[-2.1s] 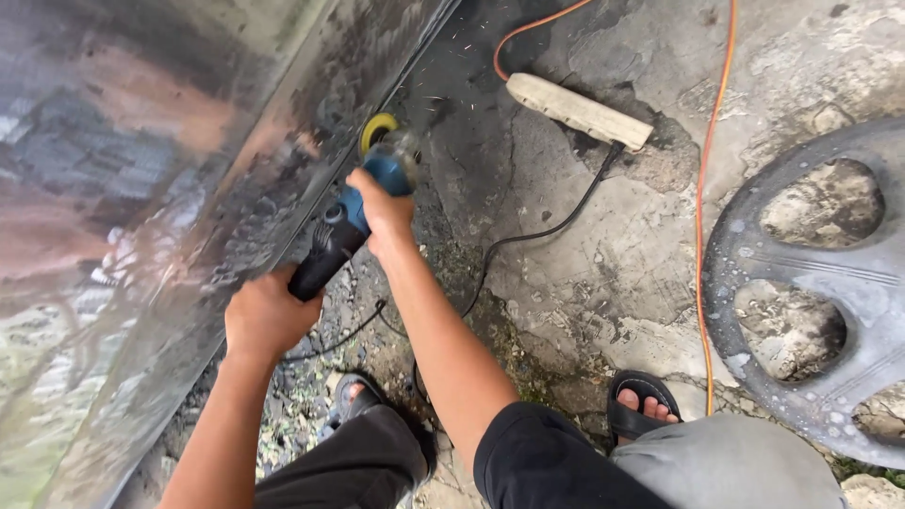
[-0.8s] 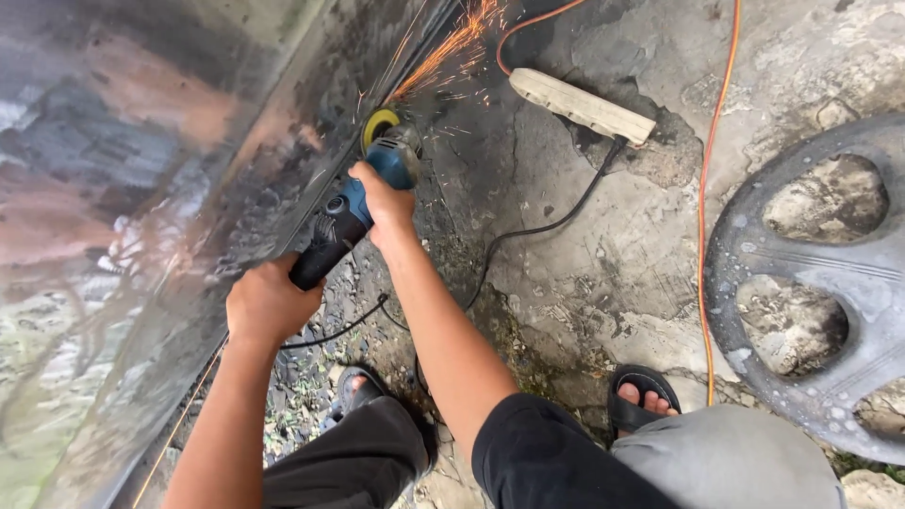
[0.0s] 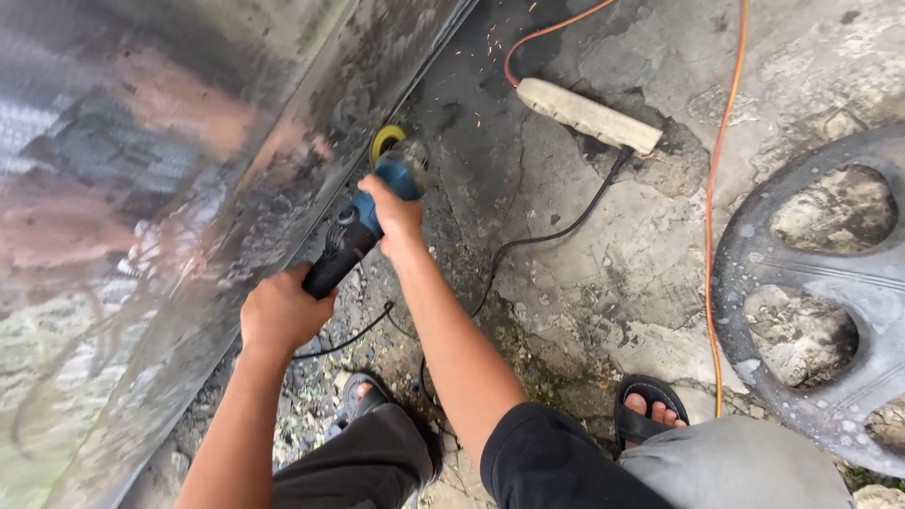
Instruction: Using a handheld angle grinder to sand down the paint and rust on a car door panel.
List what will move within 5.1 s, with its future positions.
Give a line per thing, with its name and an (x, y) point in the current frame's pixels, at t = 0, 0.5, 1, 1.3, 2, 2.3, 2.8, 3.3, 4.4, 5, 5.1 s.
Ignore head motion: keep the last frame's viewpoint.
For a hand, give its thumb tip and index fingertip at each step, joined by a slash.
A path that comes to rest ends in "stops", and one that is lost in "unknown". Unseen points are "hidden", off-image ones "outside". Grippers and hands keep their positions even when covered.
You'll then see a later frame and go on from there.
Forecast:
blue angle grinder: (368, 211) (363, 213) (363, 215) (339, 245) (339, 249) (352, 232) (350, 234) (357, 228) (345, 236) (356, 233) (357, 223)
left hand: (332, 296)/(318, 281) (326, 300)/(311, 288) (328, 305)/(313, 293) (303, 336)/(288, 323) (304, 339)/(291, 326) (317, 321)/(304, 305) (317, 321)/(302, 306) (325, 314)/(311, 301) (308, 317)/(291, 302) (314, 308)/(297, 293) (316, 304)/(301, 290)
right hand: (350, 178)/(384, 189) (345, 181)/(379, 192) (347, 183)/(380, 193) (322, 216)/(353, 230) (326, 219)/(362, 230) (334, 201)/(370, 211) (327, 202)/(366, 213) (333, 196)/(374, 205) (336, 212)/(367, 219) (344, 195)/(374, 206) (346, 193)/(374, 203)

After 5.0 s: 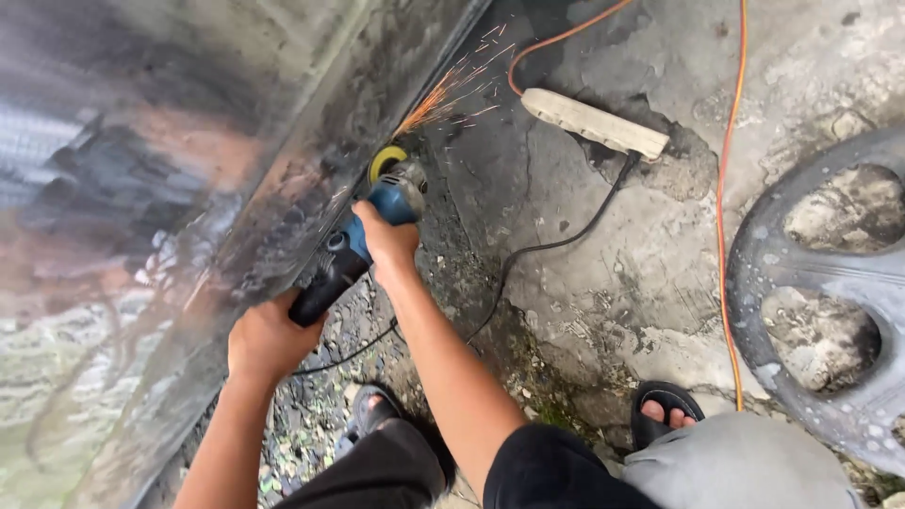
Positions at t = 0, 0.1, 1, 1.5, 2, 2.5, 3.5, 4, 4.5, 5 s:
blue angle grinder: (361, 235) (362, 225) (366, 216) (361, 220) (355, 240) (390, 355) (387, 333) (417, 293) (428, 233) (478, 174)
left hand: (321, 312)/(303, 297) (322, 307)/(307, 294) (334, 300)/(316, 286) (329, 307)/(309, 290) (329, 335)/(302, 315) (409, 378)/(384, 348) (391, 313)/(407, 297) (402, 271)/(425, 267) (423, 217)/(436, 206) (473, 164)/(485, 153)
right hand: (348, 197)/(377, 207) (350, 195)/(378, 204) (352, 184)/(387, 201) (351, 188)/(385, 202) (337, 210)/(373, 210) (356, 372)/(386, 339) (474, 376)/(481, 348) (499, 290)/(488, 254) (522, 214)/(502, 177) (583, 159)/(582, 122)

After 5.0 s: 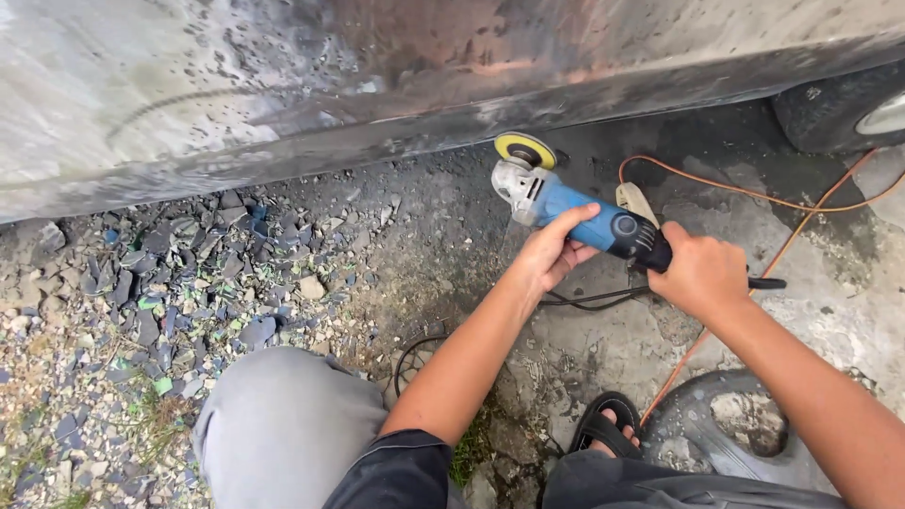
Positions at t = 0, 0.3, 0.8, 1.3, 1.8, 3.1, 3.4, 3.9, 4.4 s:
blue angle grinder: (577, 216) (530, 213) (530, 213) (529, 217) (541, 213) (531, 208) (582, 208) (565, 208) (547, 211)
left hand: (596, 210)/(591, 207) (543, 201)/(538, 207) (545, 201)/(540, 207) (543, 206)/(538, 211) (559, 202)/(555, 207) (545, 198)/(544, 202) (602, 198)/(590, 204) (582, 195)/(573, 201) (564, 199)/(561, 205)
right hand: (653, 268)/(671, 245) (601, 258)/(623, 236) (606, 250)/(622, 230) (602, 255)/(620, 232) (618, 253)/(641, 235) (618, 239)/(632, 224) (665, 254)/(685, 233) (646, 251)/(665, 229) (635, 247)/(647, 229)

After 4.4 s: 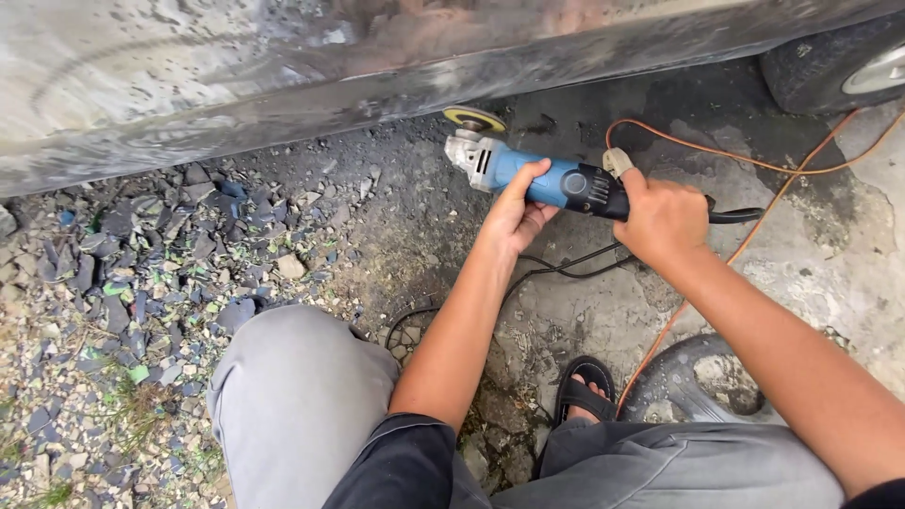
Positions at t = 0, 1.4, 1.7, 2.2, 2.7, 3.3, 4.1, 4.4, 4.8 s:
blue angle grinder: (532, 177) (535, 173) (532, 174) (533, 172) (536, 172) (562, 172) (514, 170) (528, 169) (526, 167)
left hand: (549, 163)/(546, 170) (552, 159)/(548, 170) (548, 158)/(546, 171) (552, 158)/(547, 170) (557, 157)/(550, 171) (585, 158)/(567, 171) (530, 153)/(527, 164) (544, 154)/(541, 164) (540, 153)/(537, 157)
right hand: (621, 212)/(633, 193) (621, 213)/(635, 191) (619, 209)/(634, 190) (622, 206)/(635, 187) (627, 211)/(640, 187) (651, 215)/(663, 189) (604, 196)/(612, 172) (619, 191)/(631, 173) (628, 193)/(631, 172)

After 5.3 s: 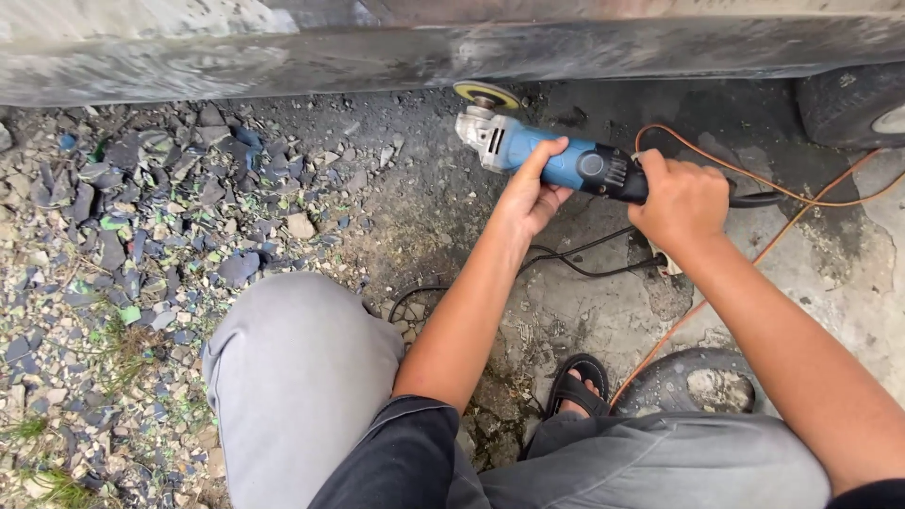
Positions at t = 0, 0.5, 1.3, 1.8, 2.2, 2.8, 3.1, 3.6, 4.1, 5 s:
blue angle grinder: (547, 156) (545, 155) (532, 134) (527, 136) (523, 143) (537, 143) (544, 144) (571, 154) (571, 148) (582, 150)
left hand: (565, 142)/(560, 145) (568, 137)/(559, 152) (561, 127)/(540, 134) (560, 127)/(534, 135) (553, 129)/(530, 139) (569, 132)/(549, 144) (579, 134)/(554, 145) (595, 150)/(584, 147) (598, 146)/(586, 140) (640, 133)/(579, 150)
right hand: (643, 200)/(646, 166) (633, 189)/(643, 167) (614, 153)/(612, 127) (604, 150)/(607, 128) (595, 162)/(600, 133) (610, 167)/(610, 139) (610, 170)/(615, 141) (630, 186)/(634, 154) (633, 175)/(637, 141) (634, 177)/(642, 152)

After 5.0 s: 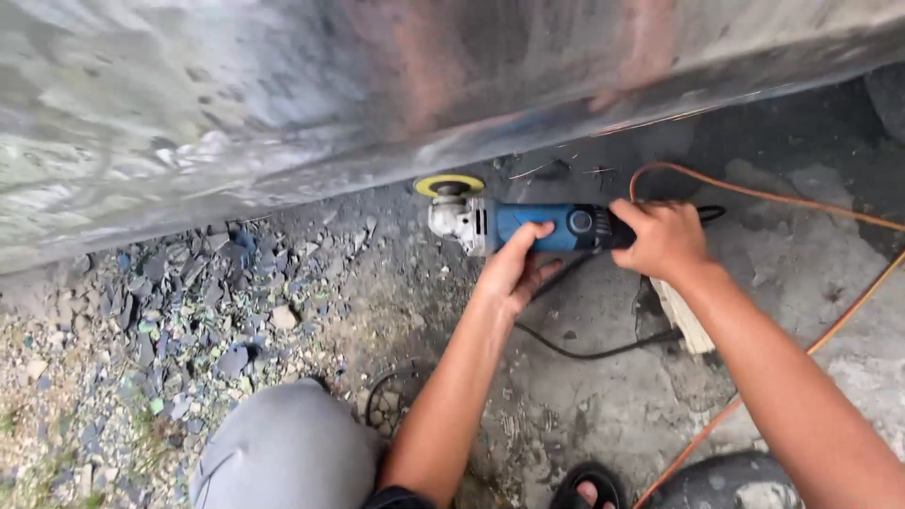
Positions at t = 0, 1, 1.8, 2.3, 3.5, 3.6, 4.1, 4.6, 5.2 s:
blue angle grinder: (530, 225) (523, 229) (534, 224) (527, 221) (490, 222) (492, 220) (478, 220) (497, 222) (504, 221)
left hand: (561, 216)/(529, 224) (549, 221)/(524, 227) (564, 215)/(541, 223) (556, 215)/(536, 218) (511, 216)/(498, 220) (512, 215)/(499, 220) (499, 216)/(487, 216) (518, 219)/(502, 220) (529, 215)/(512, 222)
right hand: (616, 243)/(617, 214) (610, 252)/(609, 225) (621, 253)/(622, 222) (615, 243)/(612, 214) (583, 236)/(576, 206) (584, 229)/(575, 203) (573, 227)/(565, 200) (582, 238)/(587, 209) (588, 233)/(587, 202)

